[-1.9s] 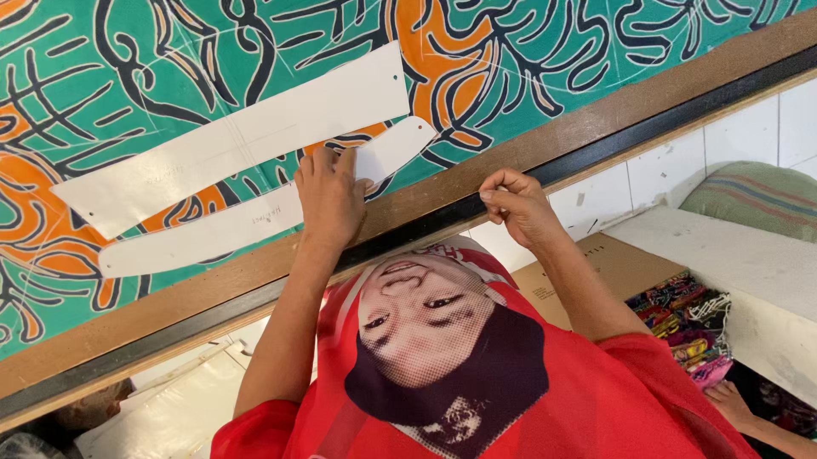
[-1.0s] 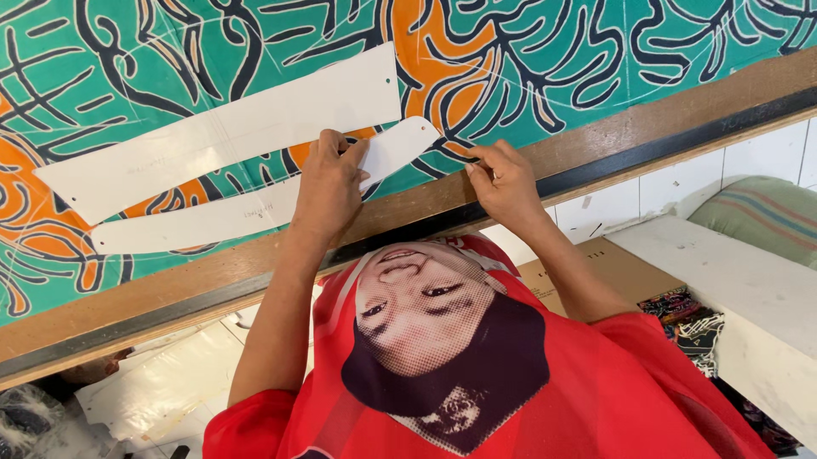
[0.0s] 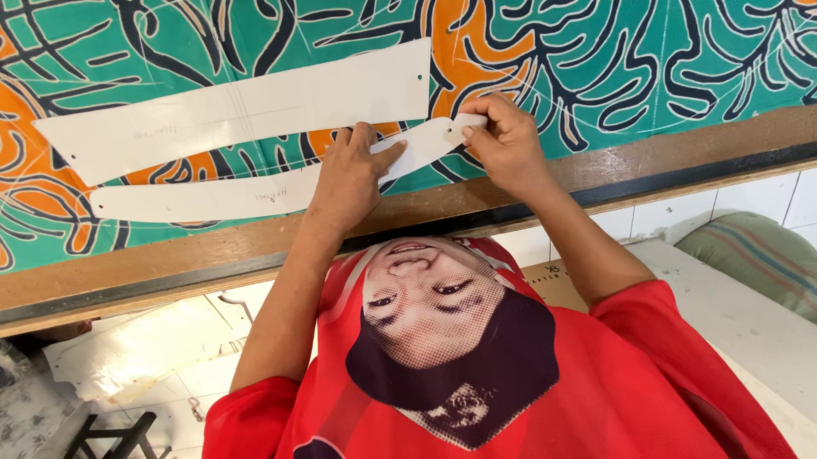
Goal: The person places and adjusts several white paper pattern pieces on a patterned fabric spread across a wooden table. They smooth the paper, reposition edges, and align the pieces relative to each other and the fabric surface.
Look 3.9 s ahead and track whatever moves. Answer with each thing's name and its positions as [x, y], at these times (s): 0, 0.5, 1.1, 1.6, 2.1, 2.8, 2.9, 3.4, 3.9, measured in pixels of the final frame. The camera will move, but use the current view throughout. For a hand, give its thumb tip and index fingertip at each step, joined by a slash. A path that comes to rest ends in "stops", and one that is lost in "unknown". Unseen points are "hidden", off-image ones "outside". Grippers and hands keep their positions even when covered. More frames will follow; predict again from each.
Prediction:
narrow curved white paper pattern: [272, 194] [272, 194] [272, 194] [272, 194] [272, 194] [272, 194] [272, 194] [306, 220] [325, 206]
white tailor's chalk: [468, 122] [438, 113] [421, 124] [418, 143] [453, 120] [469, 168] [484, 178] [506, 142] hidden
left hand: [378, 172]/[402, 141] [378, 174]/[401, 141] [375, 174]/[400, 143] [370, 173]/[401, 143] [372, 177]/[400, 142] [369, 178]/[399, 140] [371, 181]/[398, 142] [394, 198]/[424, 163] [278, 153]/[261, 127]
right hand: [464, 127]/[460, 115] [442, 116]/[442, 104] [432, 125]/[418, 122] [435, 133]/[415, 127] [465, 126]/[459, 111] [476, 174]/[464, 156] [490, 181]/[486, 167] [517, 135]/[512, 127] [451, 112]/[455, 93]

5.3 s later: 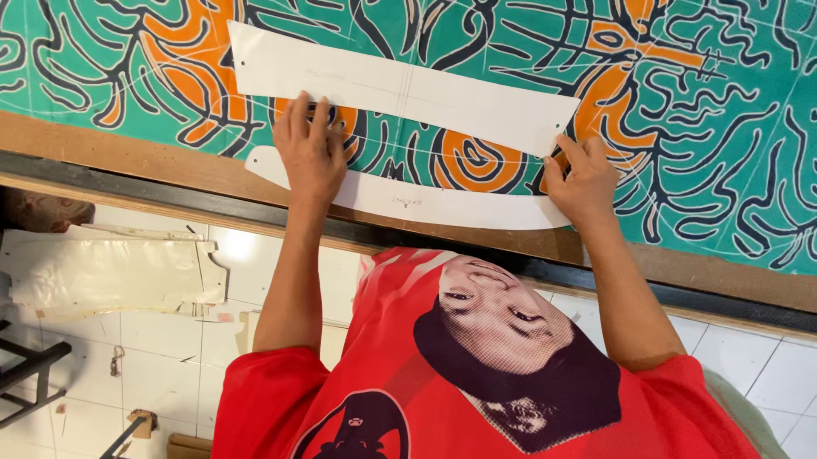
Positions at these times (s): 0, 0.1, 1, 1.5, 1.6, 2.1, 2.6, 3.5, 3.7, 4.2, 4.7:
wide white paper pattern: [405, 91] [403, 92] [394, 90] [389, 88] [390, 86] [377, 84] [373, 77] [394, 76] stops
white tailor's chalk: hidden hidden hidden hidden hidden hidden hidden hidden [567, 141] [398, 87] [242, 37]
left hand: [334, 128]/[325, 101] [309, 120]/[296, 94] [275, 106]/[256, 85] [276, 108]/[255, 86] [284, 116]/[268, 92] [323, 136]/[311, 107] [318, 132]/[308, 102] [321, 130]/[306, 99] [295, 107]/[277, 76] [294, 102]/[272, 68] [306, 113]/[289, 73]
right hand: [548, 161]/[560, 141] [546, 164]/[559, 142] [541, 155]/[557, 137] [546, 154]/[559, 135] [546, 151]/[562, 134] [542, 150]/[557, 129] [550, 141]/[554, 121] [593, 125]/[597, 115] [577, 131]/[576, 119] [296, 92]/[302, 81] [244, 39]/[247, 26]

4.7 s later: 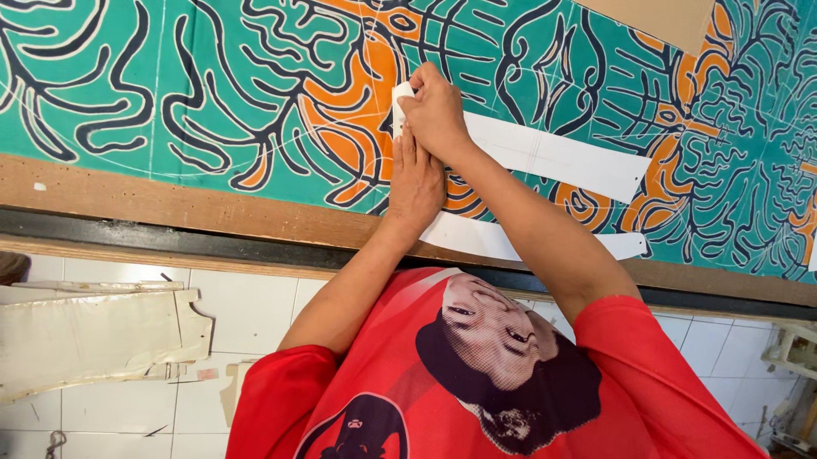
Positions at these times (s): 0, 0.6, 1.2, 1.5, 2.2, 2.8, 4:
white tailor's chalk: [402, 94] [396, 88] [418, 115] [405, 117] [430, 143] hidden hidden
left hand: [436, 168]/[432, 131] [441, 172]/[437, 135] [387, 96]/[402, 83] [391, 102]/[400, 98] [376, 98]/[393, 96] [386, 125]/[392, 97] [525, 170]/[548, 155]
right hand: [402, 97]/[412, 87] [395, 90]/[400, 77] [415, 117]/[422, 102] [401, 120]/[407, 108] [427, 145]/[429, 132] [402, 151]/[391, 140] [551, 189]/[551, 179]

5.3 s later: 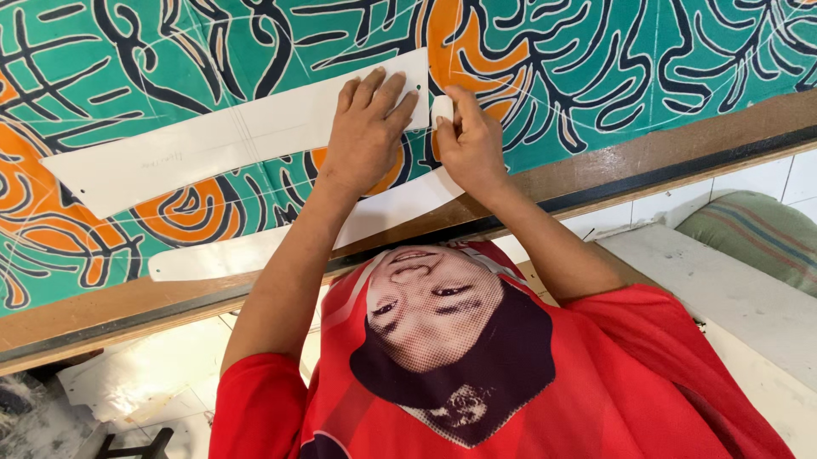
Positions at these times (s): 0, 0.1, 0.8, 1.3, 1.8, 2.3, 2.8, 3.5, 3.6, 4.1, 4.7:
wide white paper pattern: [246, 133] [246, 133] [246, 133] [246, 133] [246, 133] [246, 133] [246, 133] [246, 133] [246, 133] [246, 133] [239, 108]
white tailor's chalk: [442, 108] [440, 110] outside [350, 44] [69, 121] hidden hidden hidden hidden hidden [586, 36]
left hand: [401, 123]/[414, 93] [400, 119]/[417, 90] [385, 132]/[417, 96] [216, 128]/[185, 100] [172, 145]/[118, 137] [192, 140]/[117, 132] [218, 146]/[139, 145] [331, 115]/[310, 89] [343, 116]/[328, 86] [331, 130]/[346, 86] [304, 113]/[292, 54]
right hand: [440, 119]/[447, 91] [437, 122]/[442, 96] outside [353, 48]/[344, 15] [84, 119]/[55, 112] [76, 140]/[30, 133] [252, 91]/[213, 86] [295, 55]/[266, 45] [299, 59]/[268, 45] [347, 68]/[320, 48] [594, 45]/[588, 25]

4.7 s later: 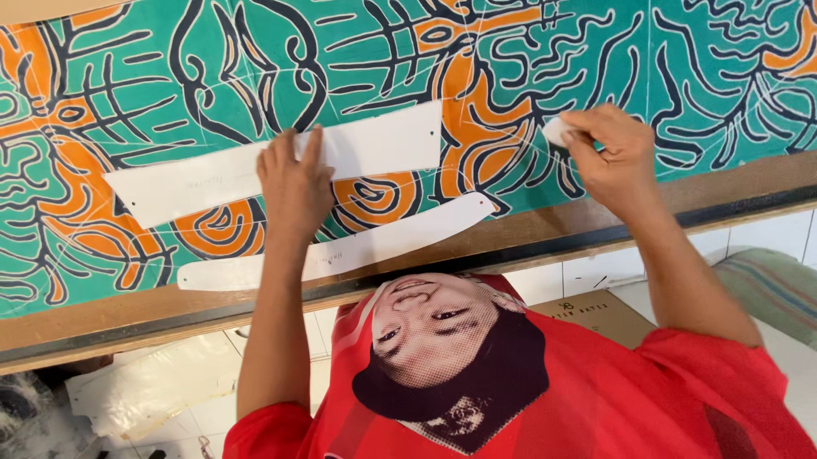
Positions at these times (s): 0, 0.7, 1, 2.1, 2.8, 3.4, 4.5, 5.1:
narrow curved white paper pattern: [334, 256] [334, 256] [346, 260] [349, 259] [305, 300] [261, 374] [213, 446] [224, 436]
wide white paper pattern: [274, 166] [206, 162] [37, 411] [93, 391] [99, 391] [183, 364] outside outside
white tailor's chalk: [558, 131] [447, 216] [413, 242] hidden hidden hidden hidden hidden
left hand: [328, 174]/[323, 129] [179, 208]/[178, 210] outside [121, 438]/[117, 435] [174, 430]/[172, 430] [230, 413]/[225, 402] outside outside
right hand: [565, 138]/[559, 124] [445, 252]/[448, 235] [410, 259]/[408, 234] [417, 253]/[406, 226] [380, 292]/[375, 295] [311, 366]/[296, 374] [338, 310]/[344, 304] [339, 301]/[346, 298]

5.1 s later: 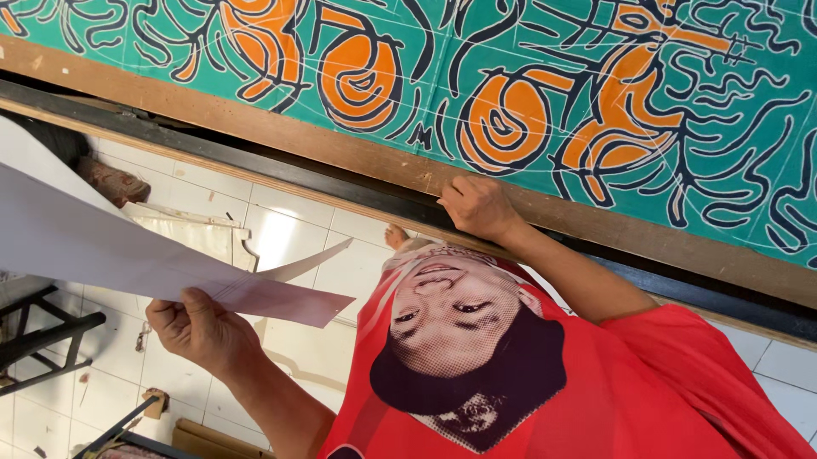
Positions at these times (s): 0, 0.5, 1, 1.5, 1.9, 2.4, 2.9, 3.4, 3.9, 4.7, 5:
wide white paper pattern: [121, 255] [109, 256] [183, 289] [166, 265] [158, 257] [156, 247] [164, 246] [169, 244] [173, 245] [174, 247] [178, 255]
left hand: [181, 293]/[180, 292] [163, 297]/[165, 298] [154, 289]/[162, 287] [150, 278]/[154, 274] [154, 275]/[154, 275] [157, 266]/[156, 271] [159, 263]/[154, 265] [162, 260]/[159, 261] [166, 260]/[162, 261] [168, 263]/[163, 263] [166, 265]/[164, 268]
right hand: [441, 203]/[454, 201] [457, 195]/[468, 190] [485, 199]/[504, 196] [508, 181]/[527, 183] [512, 178]/[532, 182] [514, 176]/[534, 180] stops

